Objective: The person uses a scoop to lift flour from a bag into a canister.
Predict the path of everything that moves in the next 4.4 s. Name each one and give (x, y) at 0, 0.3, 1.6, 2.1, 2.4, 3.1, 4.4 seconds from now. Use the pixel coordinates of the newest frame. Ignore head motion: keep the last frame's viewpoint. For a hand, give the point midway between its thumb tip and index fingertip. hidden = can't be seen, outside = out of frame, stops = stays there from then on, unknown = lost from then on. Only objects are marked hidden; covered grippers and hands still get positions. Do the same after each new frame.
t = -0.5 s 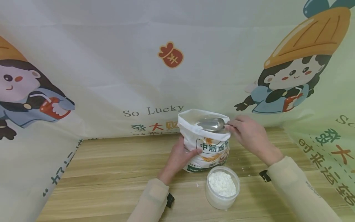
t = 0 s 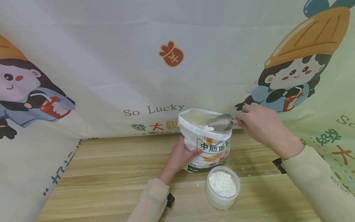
metal scoop: (221, 123) (224, 126) (214, 127) (215, 123) (219, 122) (229, 126) (245, 167)
right hand: (228, 122) (229, 124) (215, 129) (221, 125) (225, 124) (236, 129) (252, 163)

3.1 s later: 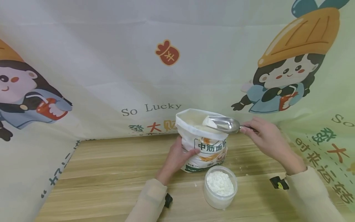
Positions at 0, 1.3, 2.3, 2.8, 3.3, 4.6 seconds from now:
metal scoop: (225, 125) (242, 166) (237, 173) (240, 170) (250, 161) (253, 165)
right hand: (232, 128) (248, 161) (241, 166) (245, 164) (258, 159) (256, 167)

